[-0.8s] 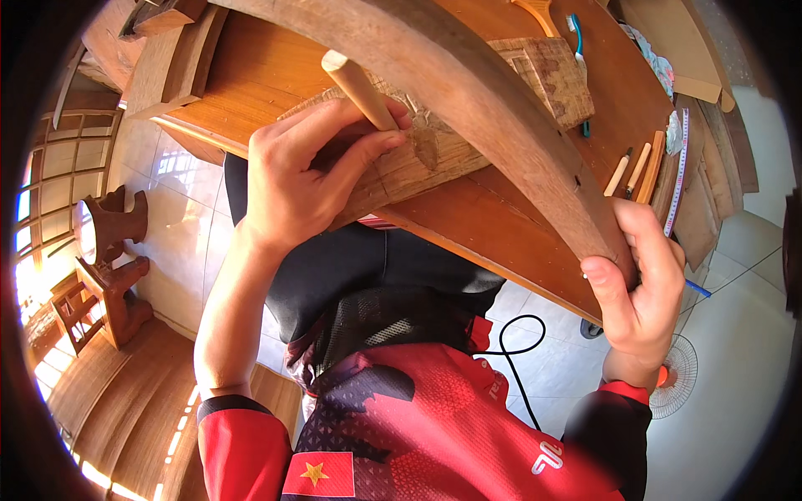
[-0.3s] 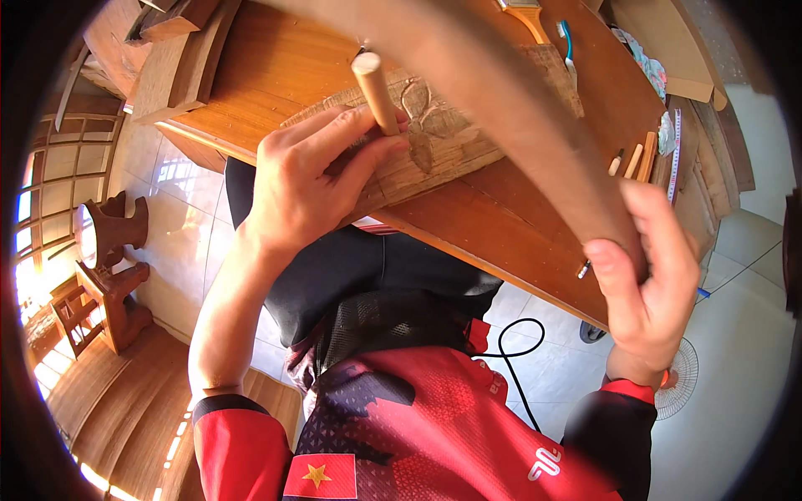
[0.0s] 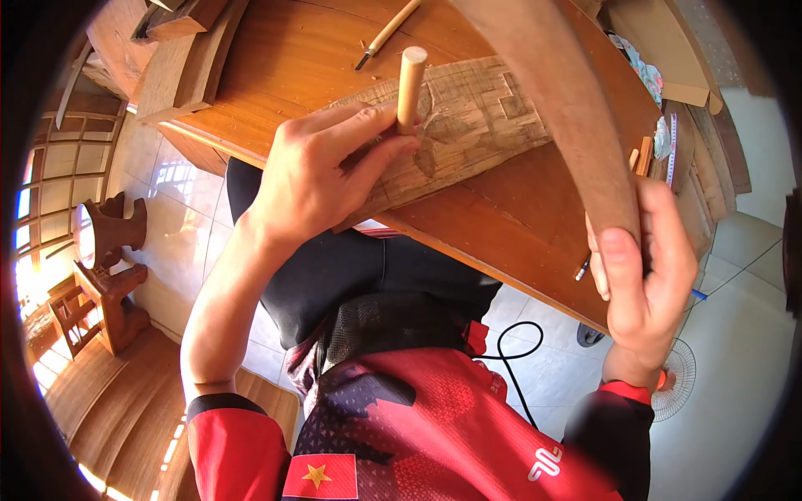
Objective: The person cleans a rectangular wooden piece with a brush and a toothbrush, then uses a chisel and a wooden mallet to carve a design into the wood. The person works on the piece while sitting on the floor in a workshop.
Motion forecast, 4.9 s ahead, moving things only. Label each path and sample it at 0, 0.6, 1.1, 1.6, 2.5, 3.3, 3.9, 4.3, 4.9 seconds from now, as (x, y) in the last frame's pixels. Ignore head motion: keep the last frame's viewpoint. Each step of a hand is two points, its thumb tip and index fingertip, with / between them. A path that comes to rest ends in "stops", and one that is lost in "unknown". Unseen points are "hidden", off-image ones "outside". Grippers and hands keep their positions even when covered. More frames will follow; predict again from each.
chisel with light wooden handle: (409, 95) (398, 86) (384, 101) (373, 122) (391, 108) (421, 86) (376, 90) (385, 102) (410, 88)
long wooden mallet stick: (570, 100) (617, 111) (560, 103) (538, 111) (503, 109) (564, 108) (548, 102) (530, 108) (574, 113)
left hand: (391, 140)/(395, 124) (397, 127)/(398, 110) (392, 135)/(398, 121) (389, 143)/(393, 131) (404, 142)/(399, 123) (414, 132)/(405, 111) (391, 128)/(392, 115) (394, 132)/(396, 120) (415, 131)/(409, 111)
right hand: (576, 225)/(591, 192) (630, 201)/(620, 182) (593, 217)/(594, 196) (578, 223)/(588, 199) (578, 218)/(582, 177) (600, 214)/(605, 168) (582, 213)/(591, 187) (567, 220)/(582, 191) (592, 192)/(598, 150)

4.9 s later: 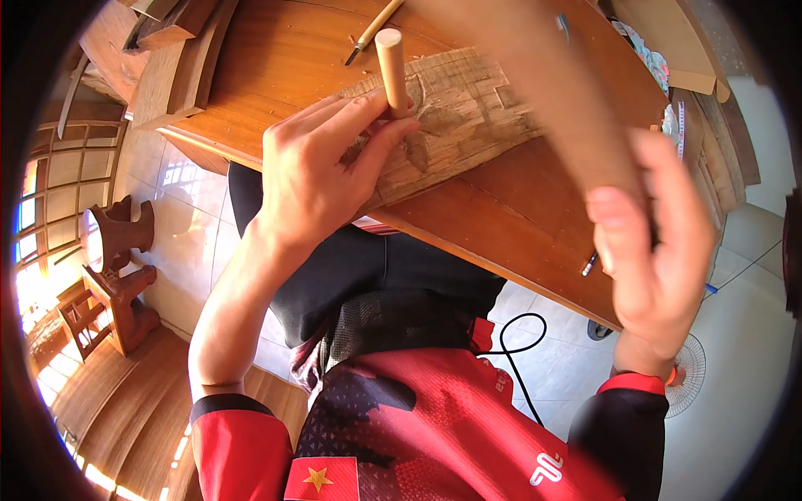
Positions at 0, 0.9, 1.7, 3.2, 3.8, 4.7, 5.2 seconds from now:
chisel with light wooden handle: (396, 81) (320, 167) (367, 120) (441, 72) (439, 70) (440, 72) (432, 69)
long wooden mallet stick: (566, 98) (591, 90) (568, 101) (591, 97) (589, 93) (610, 76) (575, 53)
left hand: (404, 125)/(397, 105) (356, 164)/(357, 150) (358, 168)/(371, 151) (414, 120)/(418, 90) (429, 125)/(416, 83) (441, 119)/(421, 76) (440, 114)/(411, 83)
right hand: (589, 183)/(595, 138) (610, 187)/(600, 175) (586, 183)/(584, 177) (605, 171)/(601, 173) (602, 169)/(600, 167) (621, 131)/(599, 126) (596, 73)/(577, 85)

